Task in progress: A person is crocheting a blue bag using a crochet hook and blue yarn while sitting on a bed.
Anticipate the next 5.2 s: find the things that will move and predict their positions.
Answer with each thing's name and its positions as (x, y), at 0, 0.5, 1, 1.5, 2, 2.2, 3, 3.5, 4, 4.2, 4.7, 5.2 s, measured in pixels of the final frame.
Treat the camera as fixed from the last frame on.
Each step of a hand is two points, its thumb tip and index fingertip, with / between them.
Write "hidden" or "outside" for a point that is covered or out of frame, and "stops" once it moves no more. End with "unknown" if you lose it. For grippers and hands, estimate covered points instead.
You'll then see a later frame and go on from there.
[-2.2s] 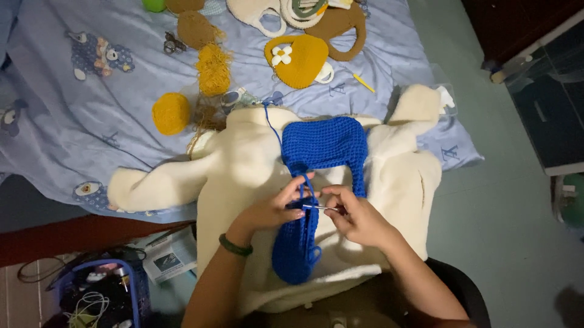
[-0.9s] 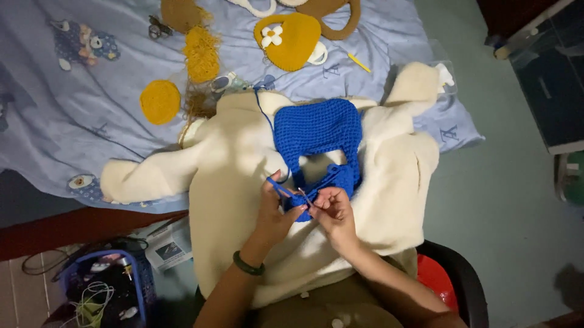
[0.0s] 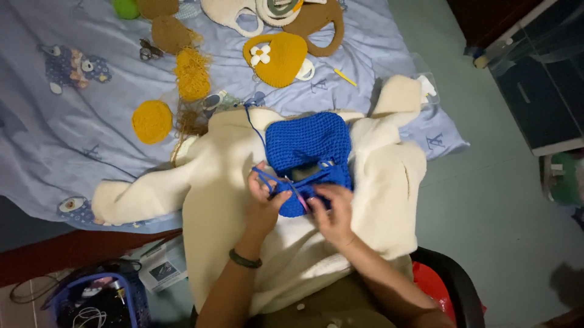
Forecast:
blue crocheted bag piece: (308, 191) (308, 187) (309, 183) (307, 184) (308, 177) (310, 171) (296, 165) (302, 161) (309, 168) stops
pink crochet hook: (299, 197) (301, 190) (293, 185) (297, 186) (299, 175) (299, 171) (294, 155) (297, 161) (306, 168) (304, 173) (307, 171) (299, 163)
blue yarn strand: (265, 175) (255, 130) stops
left hand: (286, 192)/(260, 165) (285, 178)/(285, 163) (285, 170)/(276, 165) (293, 177)/(286, 171) (295, 163)/(290, 158) (299, 157)/(294, 153) (280, 139)/(279, 144) (280, 148)/(281, 142) (303, 167)/(295, 148) (303, 177)/(302, 158) (299, 169)/(295, 161) (299, 165)/(294, 155)
right hand: (310, 200)/(316, 190) (334, 161)/(334, 159) (347, 154)/(336, 156) (325, 168)/(329, 160) (325, 161)/(328, 156) (324, 153)/(328, 149) (312, 164)/(321, 145) (328, 155)/(328, 139) (322, 159)/(328, 143) (320, 171)/(323, 151) (320, 163)/(324, 144) (305, 174)/(305, 164)

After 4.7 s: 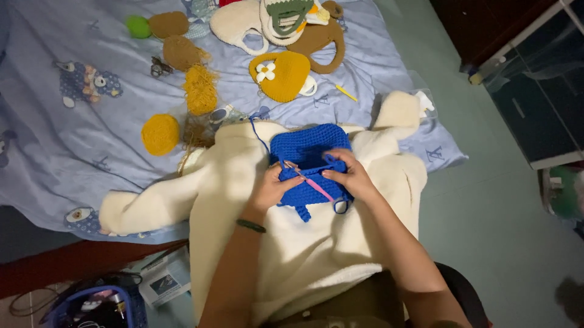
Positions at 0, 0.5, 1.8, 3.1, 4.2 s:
pink crochet hook: (309, 181) (301, 173) (306, 173) (317, 186) (321, 185)
blue yarn strand: (260, 139) (260, 139) (260, 139) (295, 178) (290, 170)
left hand: (302, 179)/(298, 171) (302, 176)/(296, 166) (265, 160)/(286, 156) (310, 188)/(308, 185) (307, 194)/(295, 177)
right hand: (322, 174)/(325, 155) (307, 184)/(308, 174) (307, 186)/(316, 173) (323, 194)/(317, 179) (325, 193)/(319, 180)

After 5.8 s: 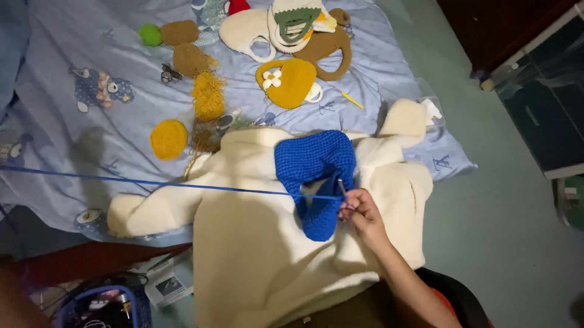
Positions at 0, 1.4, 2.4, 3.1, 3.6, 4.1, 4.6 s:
blue crocheted bag piece: (323, 210) (333, 228) (314, 227) (312, 195) (315, 201) (316, 205) (339, 219)
pink crochet hook: (344, 193) (390, 222) (540, 184) (414, 195) (329, 202) (327, 207) (378, 207)
blue yarn strand: (173, 184) (278, 235) (406, 201) (359, 230) (299, 212) (293, 216) (315, 217)
left hand: (40, 134)/(44, 129) (322, 241)/(323, 236) (301, 213)/(306, 215) (304, 209)/(303, 202) (311, 220)/(307, 210) (310, 221)/(310, 215) (340, 223)/(336, 218)
right hand: (344, 211)/(346, 194) (388, 221)/(380, 207) (546, 183)/(540, 187) (500, 243)/(506, 235) (320, 211)/(313, 205) (326, 216)/(328, 223) (379, 210)/(379, 212)

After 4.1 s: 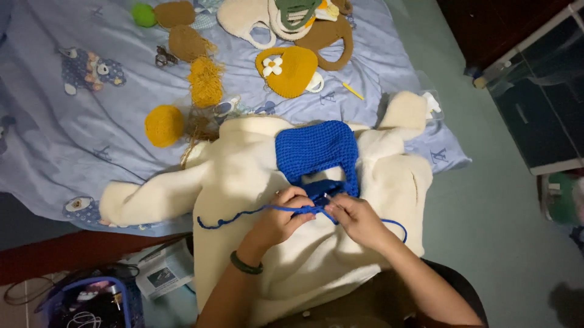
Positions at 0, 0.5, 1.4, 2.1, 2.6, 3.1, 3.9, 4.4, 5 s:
blue crocheted bag piece: (319, 199) (343, 212) (331, 213) (324, 216) (325, 216) (316, 197) (324, 201) (328, 205) (327, 207)
pink crochet hook: (330, 200) (380, 201) (348, 208) (525, 209) hidden hidden (330, 222) (350, 225) (345, 227)
blue yarn strand: (297, 210) (317, 210) (304, 205) (417, 206) hidden hidden (397, 219) stops
left hand: (314, 214)/(314, 209) (344, 216)/(340, 211) (326, 216)/(322, 207) (312, 217)/(308, 210) (313, 217)/(309, 211) (298, 222)/(299, 205) (318, 229)/(315, 220) (330, 245)/(325, 227) (325, 234)/(322, 226)
right hand: (329, 209)/(331, 216) (381, 204)/(381, 205) (335, 214)/(343, 208) (505, 195)/(509, 207) unknown

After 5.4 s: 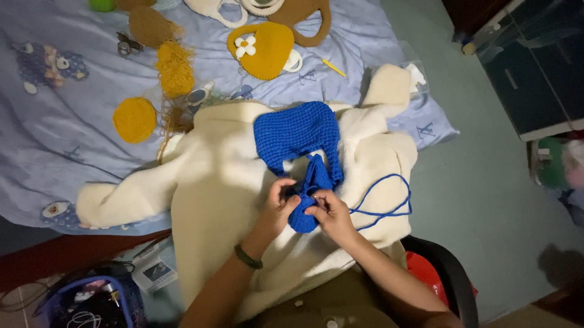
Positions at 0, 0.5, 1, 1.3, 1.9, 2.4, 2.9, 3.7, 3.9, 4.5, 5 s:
blue crocheted bag piece: (308, 199) (309, 193) (313, 183) (314, 196) (311, 207) (304, 210) (304, 213) (305, 211) (305, 213) (307, 208) (306, 208)
pink crochet hook: (325, 206) (330, 208) (336, 211) (341, 197) (318, 194) (294, 184) (288, 192) (290, 188) (287, 194) (311, 230) (310, 230)
left hand: (297, 196)/(296, 186) (307, 194)/(293, 185) (304, 203)/(306, 189) (307, 205)/(309, 193) (304, 202)/(300, 193) (284, 197)/(282, 189) (279, 201)/(276, 197) (280, 204)/(277, 190) (278, 202)/(281, 193) (279, 211)/(278, 206) (284, 215)/(287, 194)
right hand: (306, 210)/(311, 198) (312, 203)/(317, 185) (316, 206)/(315, 200) (330, 195)/(328, 194) (319, 194)/(316, 188) (293, 193)/(294, 189) (288, 198)/(289, 192) (288, 194)/(286, 187) (288, 194)/(290, 193) (300, 226)/(298, 225) (304, 224)/(292, 211)

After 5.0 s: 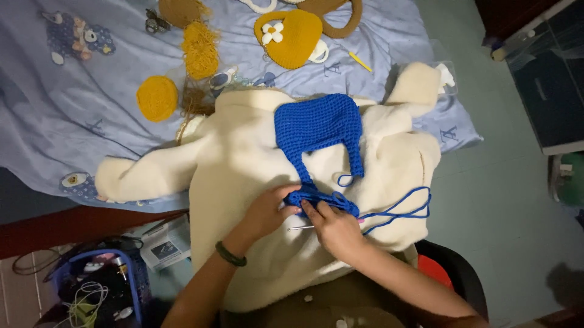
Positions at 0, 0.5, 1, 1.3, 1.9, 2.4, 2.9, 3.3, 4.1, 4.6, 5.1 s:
blue crocheted bag piece: (321, 202) (321, 203) (321, 205) (324, 193) (309, 215) (310, 222) (310, 222) (304, 221) (315, 200) (331, 190) (332, 185)
pink crochet hook: (323, 224) (321, 225) (341, 191) (360, 188) (354, 189) (338, 197) (334, 197) (337, 198) (343, 200) (328, 218) (321, 230)
blue yarn strand: (401, 208) (401, 208) (401, 208) (401, 208) (401, 208) (401, 208) (401, 208) (406, 211) (416, 205) (408, 208) (408, 208)
left hand: (298, 207)/(303, 187) (304, 213)/(295, 184) (304, 198)/(294, 186) (317, 187)/(318, 179) (314, 186)/(318, 180) (317, 193)/(321, 182) (315, 195)/(314, 183) (306, 197)/(319, 181) (308, 187)/(311, 170) (308, 174)/(310, 163) (308, 185)/(315, 175)
right hand: (318, 218)/(307, 203) (315, 222)/(307, 209) (337, 196)/(334, 195) (344, 193)/(344, 191) (336, 192)/(345, 201) (322, 204)/(329, 194) (322, 197)/(321, 194) (314, 200)/(315, 186) (338, 194)/(331, 183) (330, 210)/(321, 180) (332, 225)/(320, 187)

